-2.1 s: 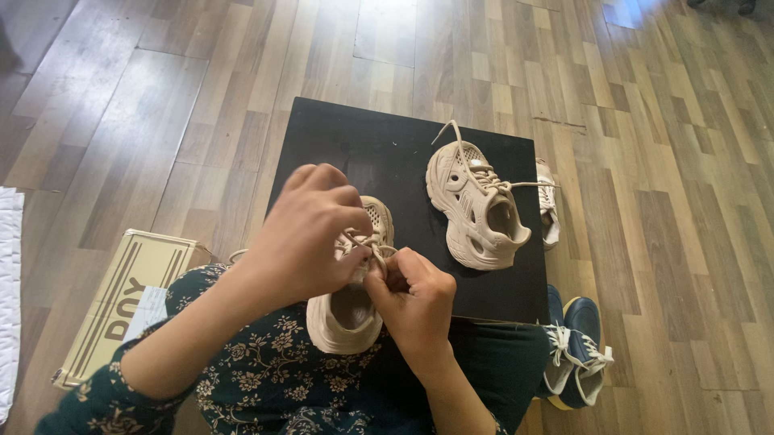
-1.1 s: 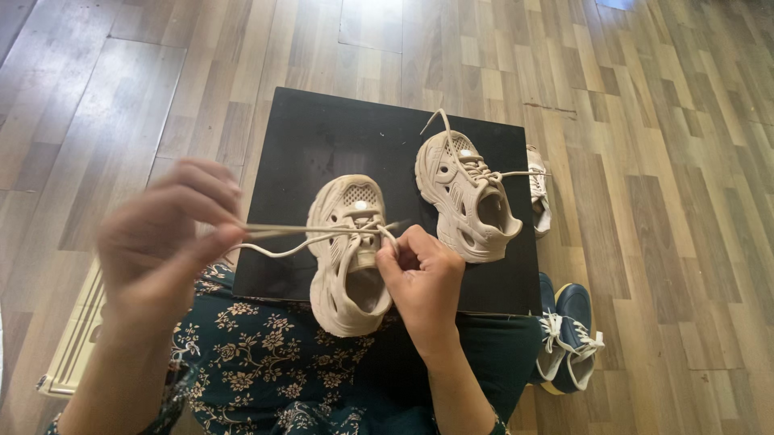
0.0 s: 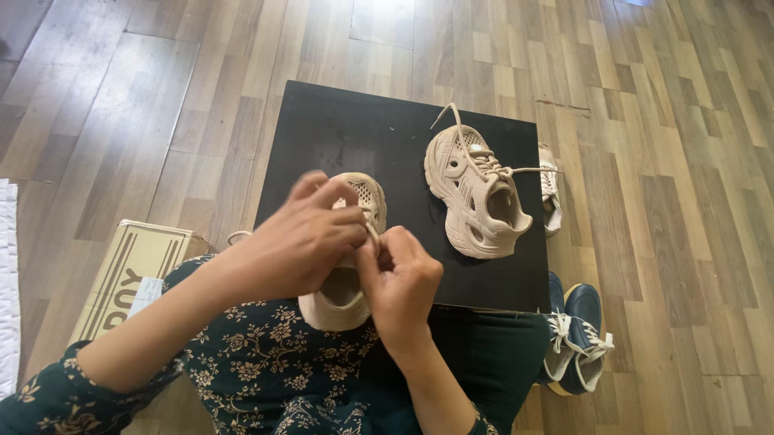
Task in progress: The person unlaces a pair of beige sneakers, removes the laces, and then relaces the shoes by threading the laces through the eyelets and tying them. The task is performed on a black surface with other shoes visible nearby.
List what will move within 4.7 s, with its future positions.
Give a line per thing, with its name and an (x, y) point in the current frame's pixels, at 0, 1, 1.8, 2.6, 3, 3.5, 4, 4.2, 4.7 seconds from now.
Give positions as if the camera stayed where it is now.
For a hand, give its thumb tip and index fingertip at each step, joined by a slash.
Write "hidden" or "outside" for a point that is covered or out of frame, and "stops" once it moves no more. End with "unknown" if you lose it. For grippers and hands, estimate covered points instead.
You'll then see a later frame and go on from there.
beige sneaker: (343, 254) (339, 252) (338, 254) (345, 257) (350, 260) (353, 265) (365, 268) (360, 267) (356, 272)
beige shoelace: (365, 225) (335, 224) (330, 224) (343, 230) (357, 232) (356, 235) (373, 242) (384, 233) (362, 240)
left hand: (343, 253)/(355, 244) (331, 238)/(326, 229) (328, 237)/(322, 236) (331, 245)/(321, 249) (341, 247)/(332, 251) (346, 251)/(334, 257) (343, 255)/(336, 261) (353, 262)/(339, 259) (368, 243)/(365, 234)
right hand: (365, 237)/(376, 254) (347, 229)/(352, 225) (341, 231)/(349, 228) (377, 246)/(390, 249) (418, 228)/(445, 197) (358, 264)/(361, 260) (412, 270)/(403, 278) (526, 314)/(519, 311) (377, 265)/(391, 253)

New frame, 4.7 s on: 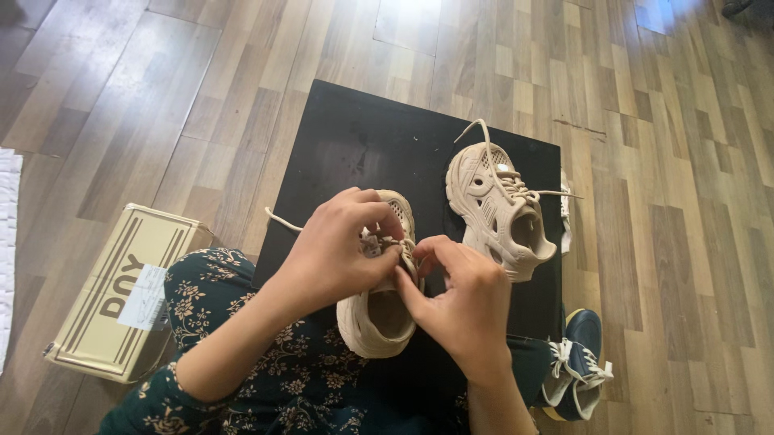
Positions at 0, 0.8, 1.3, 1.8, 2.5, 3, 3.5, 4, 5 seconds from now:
beige sneaker: (377, 275) (378, 271) (367, 275) (368, 267) (370, 260) (367, 269) (370, 275) (368, 273) (368, 267)
beige shoelace: (387, 243) (400, 240) (401, 241) (381, 233) (374, 228) (357, 231) (378, 239) (389, 240) (375, 249)
left hand: (393, 247)/(390, 237) (378, 247)/(387, 245) (405, 250)/(386, 249) (368, 225)/(360, 234) (341, 239)/(338, 240) (279, 185)/(292, 204) (385, 265)/(372, 229) (377, 253)/(376, 237) (345, 293)/(347, 291)
right hand: (400, 270)/(415, 260) (423, 246)/(423, 257) (402, 257)/(410, 268) (394, 247)/(403, 261) (402, 251)/(409, 256) (408, 261)/(413, 264) (401, 255)/(401, 258) (387, 257)/(397, 257) (388, 250)/(399, 253)

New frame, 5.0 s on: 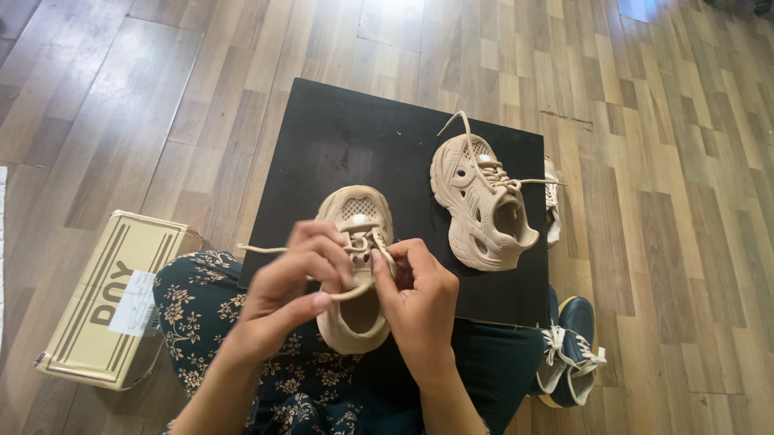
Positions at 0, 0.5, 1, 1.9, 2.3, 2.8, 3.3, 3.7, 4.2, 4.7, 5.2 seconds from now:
beige sneaker: (356, 271) (355, 276) (357, 277) (352, 273) (351, 274) (346, 276) (353, 274) (351, 279) (352, 282) (359, 288) (363, 276)
beige shoelace: (359, 253) (335, 244) (355, 252) (351, 244) (348, 243) (335, 242) (352, 242) (353, 243) (349, 249) (366, 259) (365, 258)
left hand: (331, 297)/(333, 296) (102, 128)/(86, 129) (349, 258)/(349, 245) (335, 251)/(342, 232) (335, 252)/(320, 255) (333, 251)/(330, 257) (330, 245)/(327, 261) (332, 252)/(326, 269) (337, 257)/(329, 274) stops
right hand: (374, 253)/(386, 255) (375, 262)/(367, 235) (384, 276)/(376, 279) (390, 262)/(358, 249) (360, 260)/(367, 253) (345, 247)/(352, 242) (381, 238)/(385, 216) (382, 245)/(389, 245) (366, 254)/(369, 264) (472, 248)/(459, 279) (454, 336)/(453, 356)

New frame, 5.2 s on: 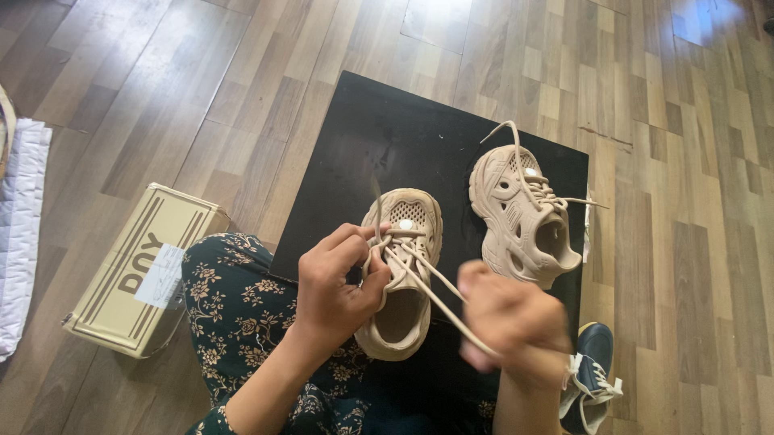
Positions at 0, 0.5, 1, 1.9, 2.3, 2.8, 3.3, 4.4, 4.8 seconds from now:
beige shoelace: (409, 256) (418, 259) (409, 249) (398, 235) (404, 239) (425, 251) (411, 250) (417, 253) (411, 254)
left hand: (379, 255)/(362, 272) (392, 245)/(377, 257) (390, 253)/(376, 260) (379, 241)/(367, 256) (384, 243)/(374, 257) (392, 240)/(381, 247) (401, 256)/(405, 255) (390, 259)/(404, 241) (378, 249)/(401, 236)
right hand: (495, 346)/(492, 366) (484, 403)/(474, 400) (429, 258)/(430, 246) (402, 249)/(412, 252) (415, 247)/(426, 256) (475, 370)/(473, 369) (446, 253)/(418, 233) (439, 266)/(443, 248) (438, 267)/(420, 239)

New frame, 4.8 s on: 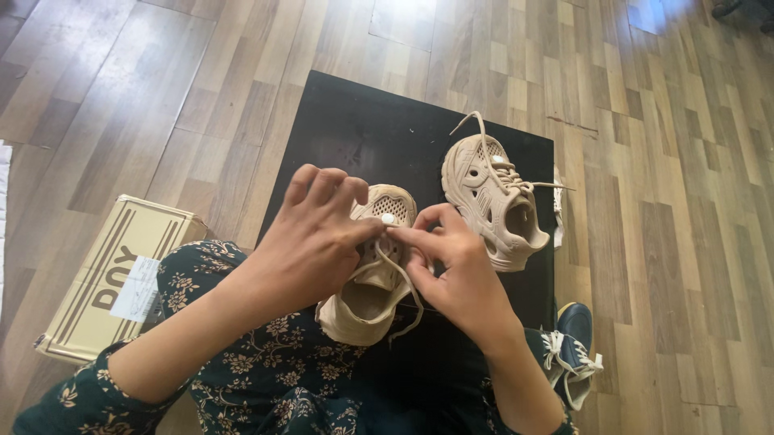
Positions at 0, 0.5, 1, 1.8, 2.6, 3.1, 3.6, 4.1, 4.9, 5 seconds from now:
beige shoelace: (385, 244) (382, 247) (381, 243) (369, 245) (374, 249) (375, 244) (387, 245) (381, 231) (389, 231) (393, 223)
left hand: (352, 242)/(374, 227) (364, 245)/(363, 227) (375, 248)/(370, 236) (368, 250)/(363, 243) (370, 248)/(370, 247) (375, 257)/(352, 246) (375, 242)/(371, 243) (350, 206)/(350, 213) (365, 208)/(367, 215) (326, 189)/(334, 201)
right hand: (412, 255)/(392, 229) (396, 257)/(406, 241) (398, 240)/(398, 235) (375, 261)/(375, 247) (388, 245)/(386, 233) (389, 245)/(398, 239) (406, 252)/(404, 244) (409, 257)/(405, 244) (404, 263)/(418, 244) (411, 249)/(439, 231)

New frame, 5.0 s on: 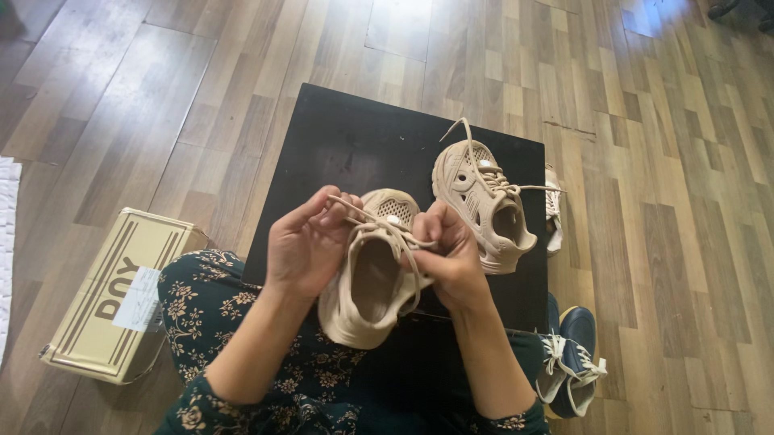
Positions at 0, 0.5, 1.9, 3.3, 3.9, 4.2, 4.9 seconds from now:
beige sneaker: (374, 269) (376, 272) (356, 270) (356, 270) (384, 240) (377, 233) (372, 238)
beige shoelace: (386, 230) (383, 237) (365, 235) (365, 235) (404, 215) (399, 209) (380, 209)
left hand: (320, 198)/(328, 209) (320, 200)/(332, 216) (272, 229)/(262, 192) (291, 220)/(255, 174) (372, 258)/(381, 251) (366, 265)/(377, 243) (393, 290)/(353, 207)
right hand: (404, 254)/(431, 236) (421, 239)/(420, 241) (445, 251)/(460, 215) (462, 237)/(499, 203) (431, 233)/(423, 241) (472, 257)/(464, 265) (396, 200)/(401, 194)

